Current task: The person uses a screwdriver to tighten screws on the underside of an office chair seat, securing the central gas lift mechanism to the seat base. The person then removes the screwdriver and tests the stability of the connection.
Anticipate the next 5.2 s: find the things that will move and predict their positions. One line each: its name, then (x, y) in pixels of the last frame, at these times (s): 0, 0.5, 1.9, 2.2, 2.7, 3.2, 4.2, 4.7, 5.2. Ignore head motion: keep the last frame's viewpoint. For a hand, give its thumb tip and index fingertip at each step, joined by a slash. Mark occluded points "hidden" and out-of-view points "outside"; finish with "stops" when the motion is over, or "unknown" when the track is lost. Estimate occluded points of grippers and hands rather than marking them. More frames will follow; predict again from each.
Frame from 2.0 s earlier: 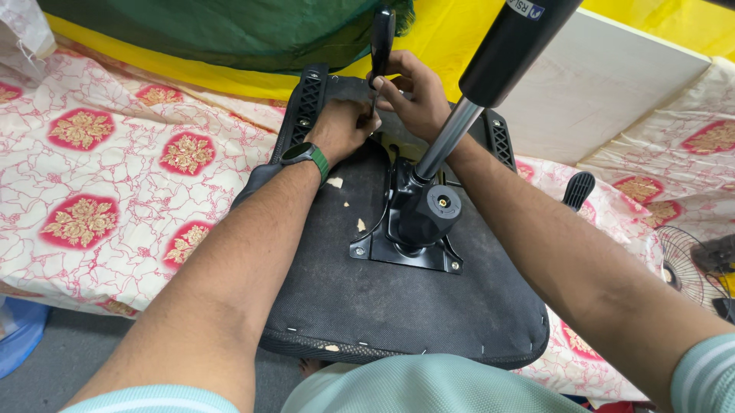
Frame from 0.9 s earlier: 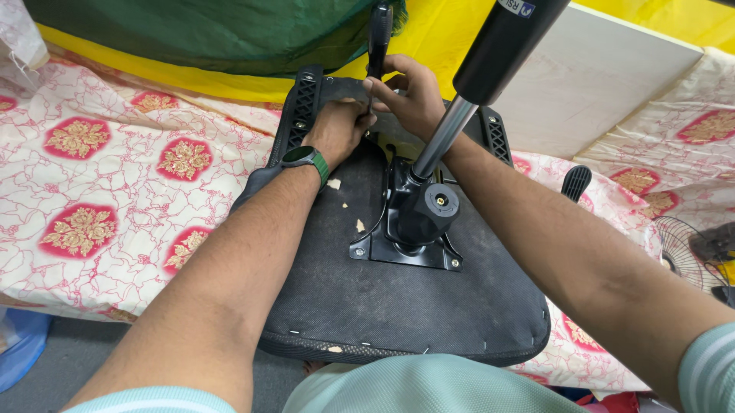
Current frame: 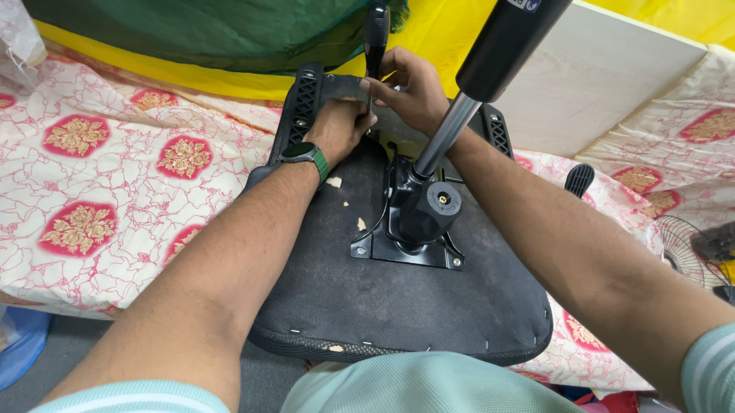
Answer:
black-handled screwdriver: (373, 60) (374, 69) (377, 68) (375, 67) (378, 67) (380, 67) (379, 70) (377, 70) (370, 78)
right hand: (364, 85)/(372, 75) (380, 60)/(390, 0) (373, 47)/(389, 4) (373, 44)/(372, 1) (368, 45)/(372, 5) (388, 37)/outside (385, 48)/(384, 15) (377, 51)/(379, 9) unknown

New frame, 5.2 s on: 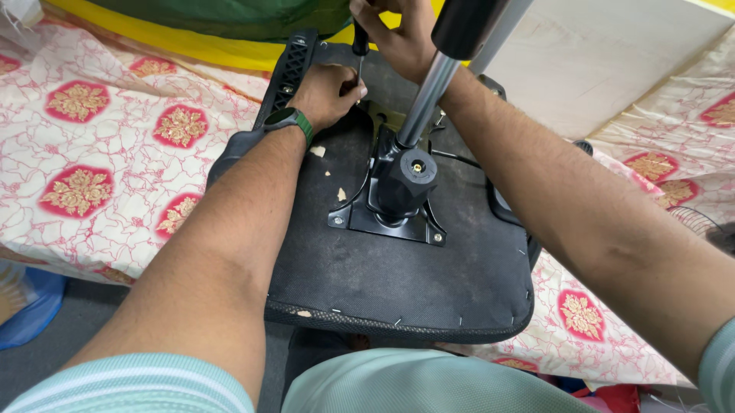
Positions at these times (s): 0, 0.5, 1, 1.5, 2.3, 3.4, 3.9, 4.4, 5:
black-handled screwdriver: (361, 40) (363, 33) (364, 33) (357, 37) (356, 33) (363, 25) (364, 28) (356, 23) (367, 21)

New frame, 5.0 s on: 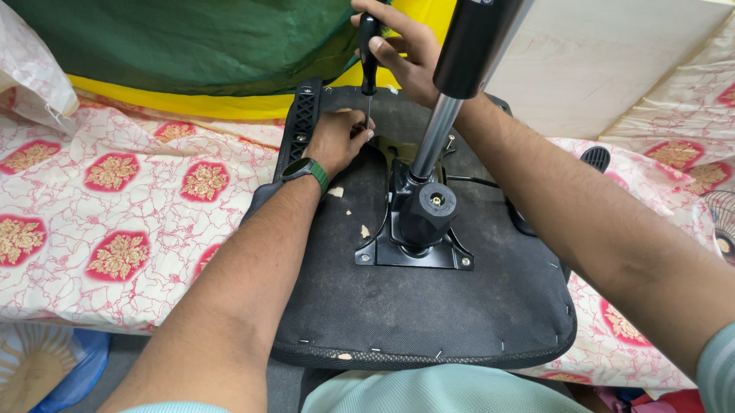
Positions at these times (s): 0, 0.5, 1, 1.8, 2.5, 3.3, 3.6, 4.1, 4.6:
black-handled screwdriver: (369, 69) (370, 74) (375, 74) (366, 78) (364, 84) (374, 83) (367, 81) (369, 82) (369, 76)
right hand: (366, 51)/(358, 6) (365, 55)/(365, 6) (371, 49)/(382, 20) (354, 54)/(355, 17) (354, 65)/(348, 21) (360, 72)/(364, 27) (372, 55)/(365, 29) (376, 61)/(372, 32) (372, 50)/(374, 44)

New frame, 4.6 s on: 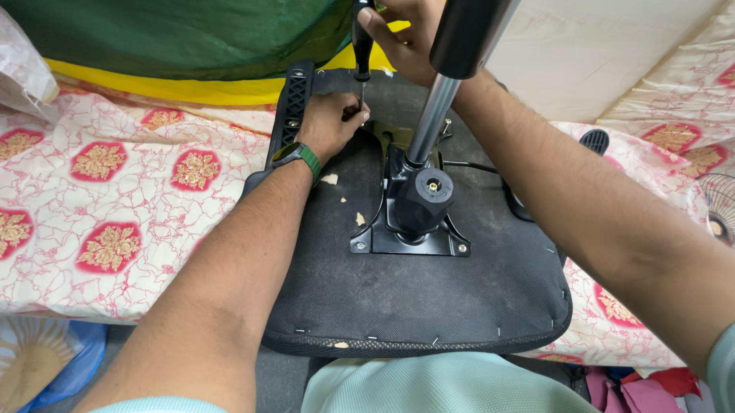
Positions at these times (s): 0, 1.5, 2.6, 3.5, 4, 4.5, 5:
right hand: (366, 25)/(368, 19) (355, 36)/(351, 2) (362, 35)/outside (353, 39)/(354, 1) (356, 40)/outside (358, 42)/(350, 7) (365, 42)/(351, 12)

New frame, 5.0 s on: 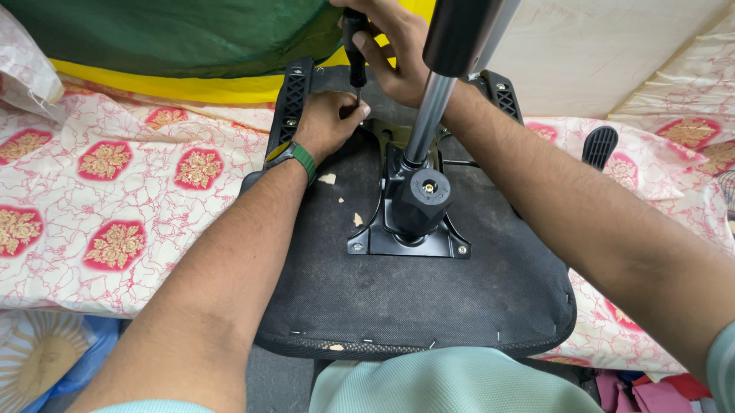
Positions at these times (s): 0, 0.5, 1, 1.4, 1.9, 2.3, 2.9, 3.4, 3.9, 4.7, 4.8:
right hand: (357, 32)/outside (354, 28)/outside (350, 37)/outside (355, 27)/(354, 8) (352, 35)/(357, 4) (346, 34)/outside (348, 30)/outside (339, 30)/outside (347, 27)/outside (342, 25)/outside (338, 24)/outside

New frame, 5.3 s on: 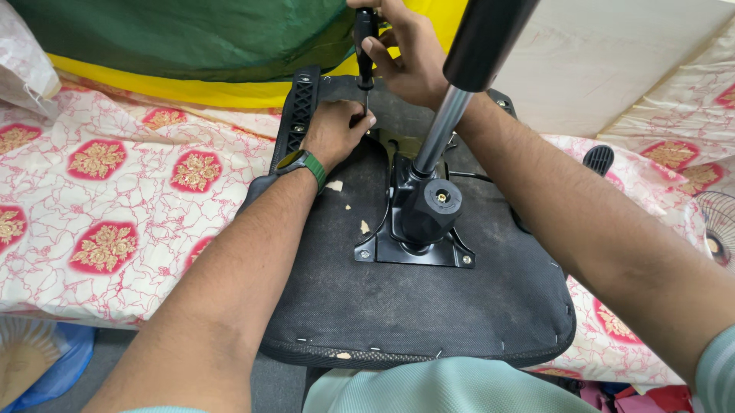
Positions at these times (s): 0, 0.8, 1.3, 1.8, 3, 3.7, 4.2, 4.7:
black-handled screwdriver: (365, 64) (366, 63) (367, 67) (428, 75) (549, 166) (589, 126) (560, 96) (544, 78)
left hand: (372, 117)/(366, 119) (362, 125)/(367, 118) (336, 112)/(344, 96) (351, 128)/(359, 124) (338, 112)/(339, 110) (417, 116)/(423, 122) (458, 133)/(455, 120) (456, 138)/(458, 122)
right hand: (365, 40)/(353, 3) (360, 40)/outside (368, 44)/outside (471, 43)/(487, 27) (606, 170)/(595, 172) (639, 116)/(676, 92) (596, 76)/(637, 39) (573, 55)/(605, 25)

